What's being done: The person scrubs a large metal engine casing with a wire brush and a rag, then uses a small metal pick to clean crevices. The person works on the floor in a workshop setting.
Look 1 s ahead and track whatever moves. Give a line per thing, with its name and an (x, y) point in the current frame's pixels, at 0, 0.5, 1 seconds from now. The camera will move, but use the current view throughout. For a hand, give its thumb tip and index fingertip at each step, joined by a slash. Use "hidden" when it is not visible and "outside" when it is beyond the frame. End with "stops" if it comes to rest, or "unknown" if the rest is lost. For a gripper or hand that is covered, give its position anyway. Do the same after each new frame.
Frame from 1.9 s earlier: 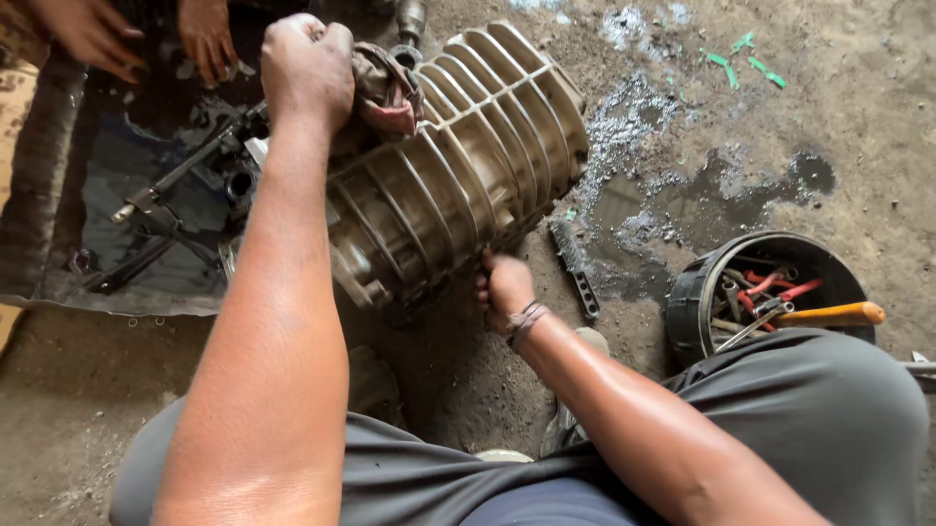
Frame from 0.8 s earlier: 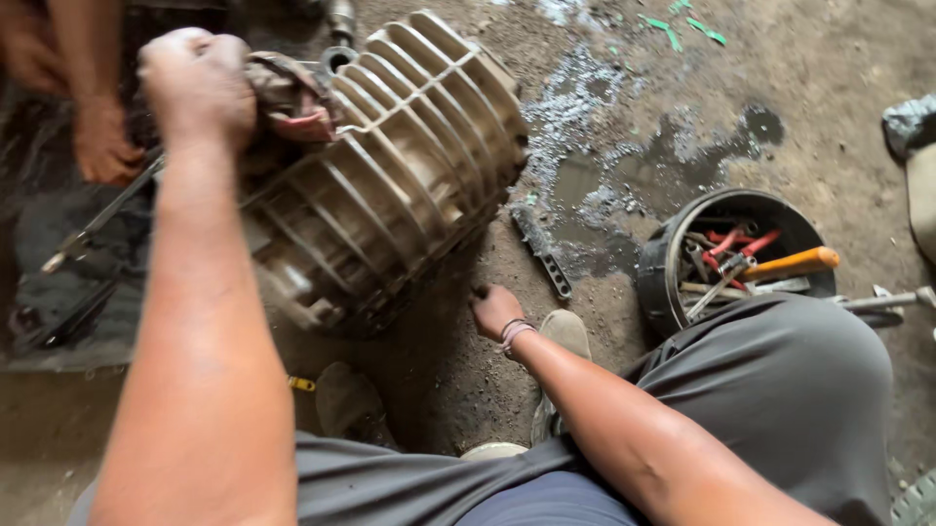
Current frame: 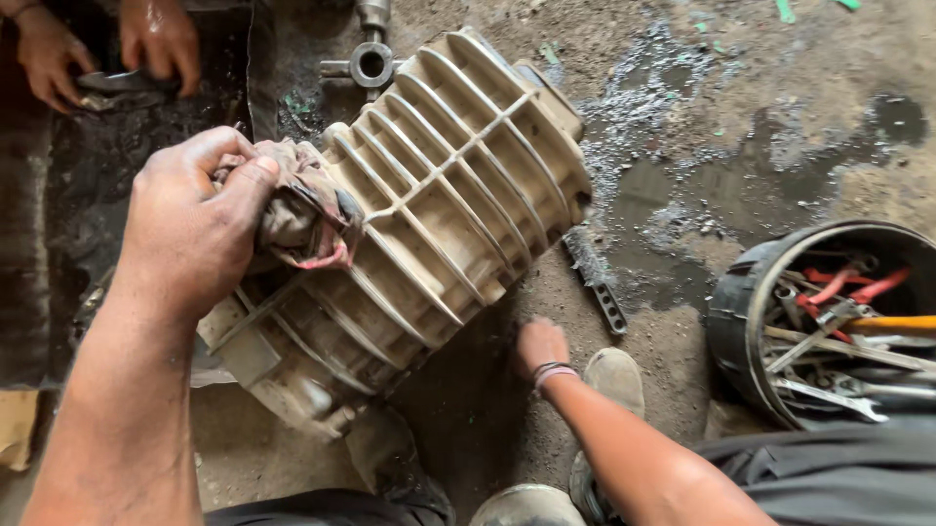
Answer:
dirty reddish rag: (300, 209) (316, 216) (317, 228)
left hand: (269, 160)/(265, 170) (298, 180)/(305, 174) (290, 188)/(285, 188)
right hand: (523, 339)/(528, 338) (611, 321)/(623, 313) (607, 302)/(632, 295)

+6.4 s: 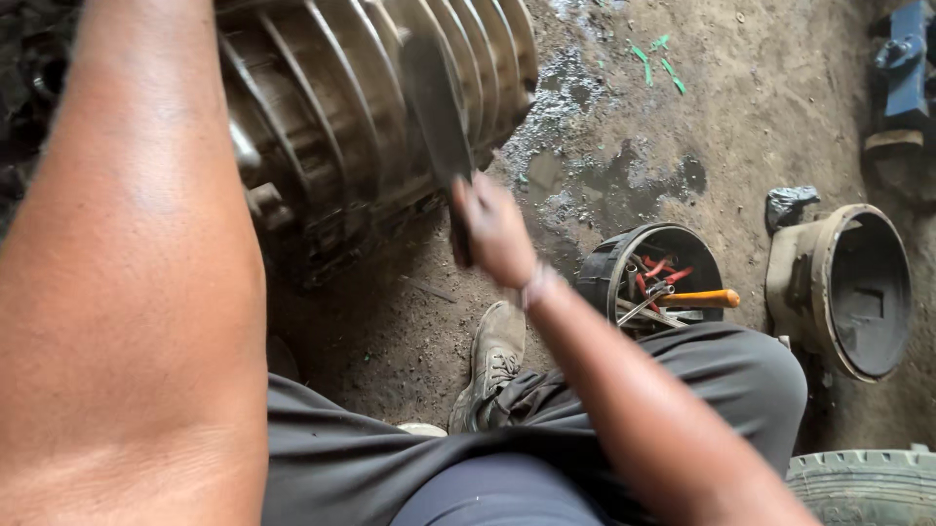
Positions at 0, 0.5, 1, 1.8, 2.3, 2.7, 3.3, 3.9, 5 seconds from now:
ribbed metal engine casing: hidden hidden hidden (401, 101) (403, 96) (422, 98) (422, 74) (415, 62) (415, 88)
dirty reddish rag: hidden hidden hidden outside outside outside outside (149, 181) hidden
black wire brush: (442, 139) (454, 118) (505, 196) (493, 35) (509, 237) (573, 203) outside outside (537, 151)
right hand: (457, 181)/(458, 204) (464, 166)/(466, 178) (515, 245)/(508, 267) (504, 101)/(499, 157) (519, 288)/(532, 300) (575, 277)/(585, 255) (454, 18)/outside (454, 8)/outside (553, 232)/(561, 162)

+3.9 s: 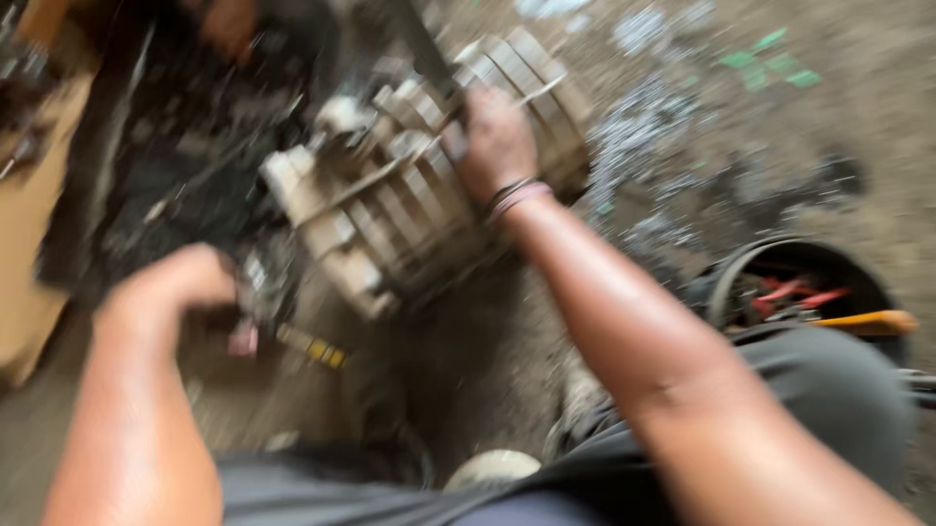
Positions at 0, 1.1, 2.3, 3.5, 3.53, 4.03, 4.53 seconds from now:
ribbed metal engine casing: (424, 175) (411, 204) (405, 203) (416, 199) (413, 199) (414, 207) (418, 208)
dirty reddish rag: (237, 314) hidden (228, 365) (228, 365) (228, 365) (228, 365) hidden
black wire brush: (424, 56) (510, 237) (427, 117) (454, 163) (461, 177) (417, 125) (550, 259)
left hand: (223, 252)/(215, 244) (287, 54)/(307, 95) (281, 56)/(313, 103) (286, 57)/(309, 104) (285, 55)/(308, 104) (284, 63)/(311, 106) (271, 62)/(293, 108)
right hand: (447, 127)/(464, 106) (537, 305)/(533, 243) (449, 164)/(451, 138) (486, 246)/(486, 184) (494, 262)/(493, 198) (455, 174)/(459, 140) (574, 323)/(578, 273)

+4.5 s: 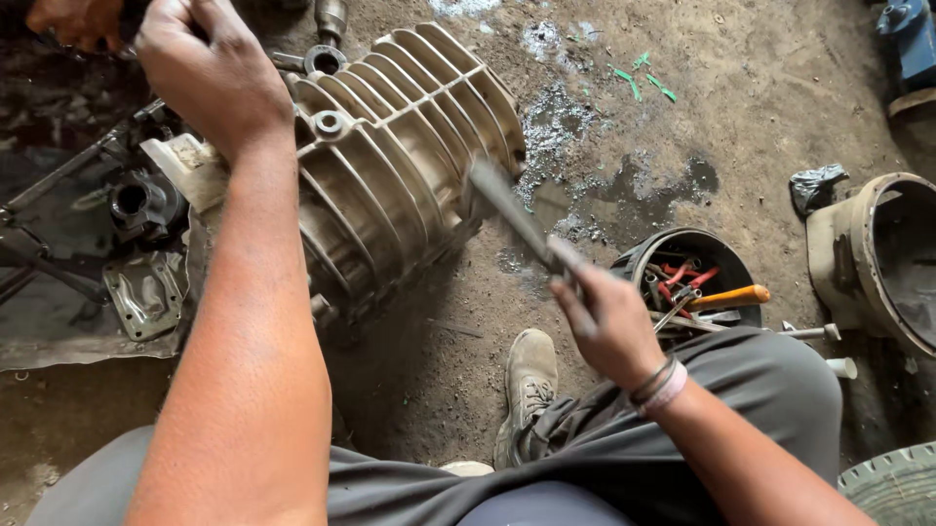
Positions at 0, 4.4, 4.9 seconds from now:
black wire brush: (519, 222) (500, 215) (484, 247)
right hand: (546, 280)/(544, 234) (517, 296)/(520, 243) (508, 308)/(509, 253)

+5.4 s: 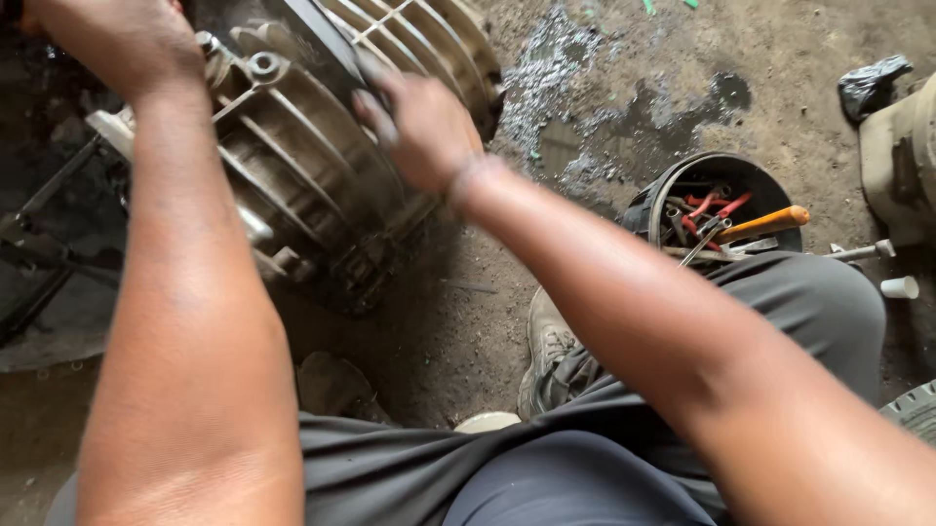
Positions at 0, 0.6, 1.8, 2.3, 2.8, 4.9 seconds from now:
black wire brush: (333, 47) (275, 10) (399, 208) (429, 268) (463, 137) (505, 174)
right hand: (361, 100)/(360, 53) (324, 70)/(328, 47) (441, 272)/(435, 213) (462, 303)/(448, 248) (501, 206)/(491, 143) (523, 216)/(524, 171)

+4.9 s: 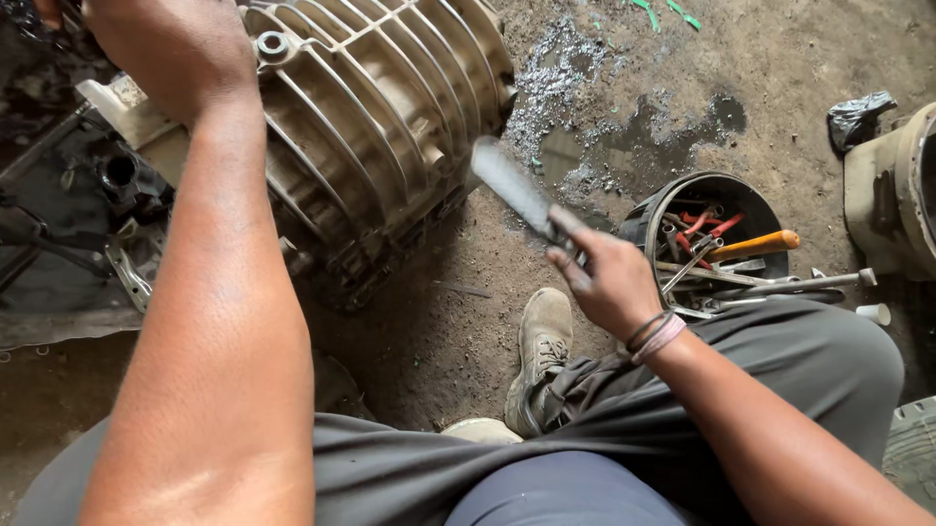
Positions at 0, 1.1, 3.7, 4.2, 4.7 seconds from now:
ribbed metal engine casing: hidden (368, 131) hidden hidden (352, 120)
black wire brush: (524, 197) (406, 21) (422, 109) (459, 129) (516, 145)
right hand: (538, 242)/(543, 196) (430, 86)/(431, 26) (426, 141)/(429, 107) (462, 186)/(481, 135) (508, 199)/(535, 134)

